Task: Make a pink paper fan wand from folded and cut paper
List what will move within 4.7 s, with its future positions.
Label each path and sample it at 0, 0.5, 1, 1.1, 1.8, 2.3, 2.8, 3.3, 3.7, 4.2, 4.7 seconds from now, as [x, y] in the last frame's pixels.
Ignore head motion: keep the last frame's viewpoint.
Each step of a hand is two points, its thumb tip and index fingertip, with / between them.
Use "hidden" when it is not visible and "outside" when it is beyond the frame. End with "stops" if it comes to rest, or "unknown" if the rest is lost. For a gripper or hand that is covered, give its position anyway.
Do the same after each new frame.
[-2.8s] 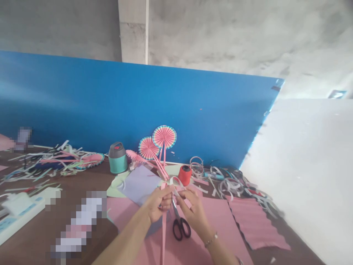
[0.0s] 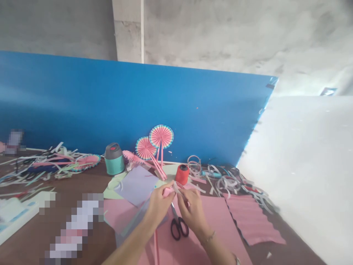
pink pleated paper fan with handle: [164, 196] [160, 196] [154, 191] [154, 191] [155, 192] [161, 193] [152, 187] [163, 196] [161, 198] [165, 196] [166, 196]
thin roll of double-sided tape: [178, 189] [178, 188] [176, 188] [176, 188] [181, 183] [183, 183] [190, 189] [191, 192] [196, 197] stops
left hand: [175, 193]/[176, 182] [171, 187]/[170, 188] [166, 181]/[164, 183] [166, 182]/[164, 183] [166, 182]/[165, 186] [163, 182]/[165, 186] [168, 174]/[164, 180] [173, 179]/[176, 187] [162, 175]/[166, 176] [166, 181]/[170, 179] unknown
right hand: [180, 194]/[178, 203] [179, 194]/[179, 202] [183, 191]/[180, 197] [183, 191]/[180, 198] [185, 190]/[182, 197] [193, 184]/[188, 189] [190, 187]/[187, 186] [185, 187]/[186, 195] [190, 183]/[191, 189] [179, 193]/[180, 198] [173, 196]/[174, 200]

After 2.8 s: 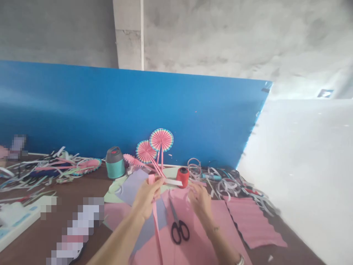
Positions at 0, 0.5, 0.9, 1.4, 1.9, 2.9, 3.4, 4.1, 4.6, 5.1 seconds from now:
pink pleated paper fan with handle: [153, 190] [164, 199] [161, 200] [166, 199] stops
thin roll of double-sided tape: [190, 192] [191, 194] [196, 200] stops
left hand: [168, 177]/[164, 182] [173, 182]/[176, 190] [162, 178]/[166, 179] [166, 183]/[170, 182] unknown
right hand: [190, 190]/[187, 189] [185, 189]/[186, 197] [190, 185]/[191, 192] [178, 195]/[180, 200] [173, 198]/[174, 203] [172, 201]/[173, 204] stops

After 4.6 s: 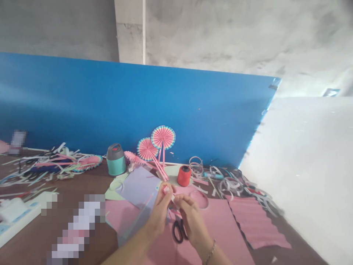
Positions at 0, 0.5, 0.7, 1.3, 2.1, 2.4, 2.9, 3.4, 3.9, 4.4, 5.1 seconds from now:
left hand: [171, 187]/[173, 194] [170, 188]/[174, 193] [168, 185]/[172, 192] [166, 184]/[169, 192] [169, 186]/[171, 195] [169, 187]/[171, 196] [169, 187]/[172, 195] [170, 185]/[170, 196] [170, 185]/[171, 196] [165, 179]/[168, 185] [166, 182]/[169, 186]
right hand: [174, 200]/[175, 203] [173, 199]/[174, 203] [173, 198]/[171, 201] [171, 196]/[167, 196] [178, 198]/[177, 192] [176, 201]/[176, 197] [174, 203]/[177, 206] [172, 202]/[176, 205] [172, 201]/[177, 201] unknown

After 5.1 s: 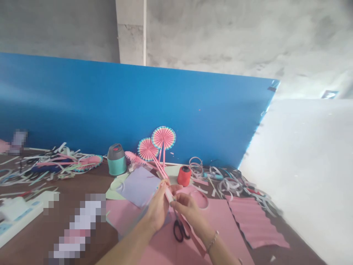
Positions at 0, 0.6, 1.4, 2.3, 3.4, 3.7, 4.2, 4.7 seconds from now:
pink pleated paper fan with handle: [170, 197] [170, 189] [170, 185] [149, 174] [160, 177] stops
black-handled scissors: [179, 225] [179, 225] [179, 225] [183, 219] [174, 193] stops
left hand: [167, 181]/[169, 186] [176, 189]/[180, 190] [175, 188]/[177, 185] [152, 174]/[150, 175] [163, 179]/[161, 177] stops
right hand: [170, 202]/[172, 205] [174, 194]/[174, 199] [183, 199]/[174, 189] [192, 229]/[184, 222] [178, 201]/[173, 193] stops

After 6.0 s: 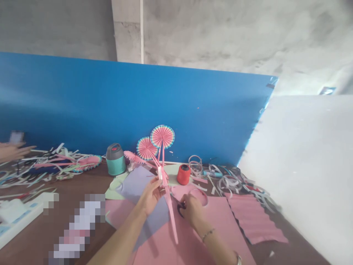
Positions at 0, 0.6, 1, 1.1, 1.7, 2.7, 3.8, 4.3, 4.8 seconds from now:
pink pleated paper fan with handle: [164, 181] [178, 199] [180, 201] [180, 201] [183, 197] [179, 204] [179, 204] [179, 205] [179, 208]
black-handled scissors: [180, 205] [182, 213] stops
left hand: [164, 180]/[165, 178] [180, 204]/[178, 194] [182, 203]/[178, 195] [181, 202]/[177, 195] [177, 192]/[176, 192] [174, 197]/[172, 207] [175, 196]/[171, 206] [174, 198]/[171, 207] [173, 203]/[171, 209]
right hand: [183, 206]/[182, 205] [184, 186]/[186, 199] [185, 185]/[188, 194] [185, 184]/[187, 195] [185, 189]/[181, 189] [177, 199]/[169, 200] [176, 199]/[170, 204] [174, 202]/[170, 203] [174, 210]/[171, 207]

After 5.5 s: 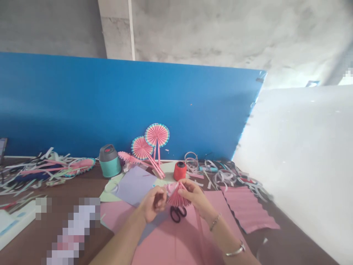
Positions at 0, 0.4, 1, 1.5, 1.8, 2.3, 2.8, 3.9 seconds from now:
pink pleated paper fan with handle: [179, 196] [176, 202] [179, 192] [186, 191] [176, 194] [176, 194] [168, 190] hidden
white tape backing scrap: [166, 193] [166, 191] [167, 187] [163, 213] [162, 226] stops
left hand: [165, 192]/[163, 199] [169, 194]/[166, 203] [163, 190]/[159, 196] [163, 181]/[165, 180] [169, 182]/[177, 186] [175, 190]/[176, 186] [164, 182]/[161, 182] unknown
right hand: [177, 191]/[176, 188] [172, 201]/[171, 196] [179, 187]/[178, 184] [186, 178]/[179, 175] [177, 185]/[171, 186] [177, 184]/[172, 187] [171, 193]/[171, 197] [179, 192]/[180, 197]

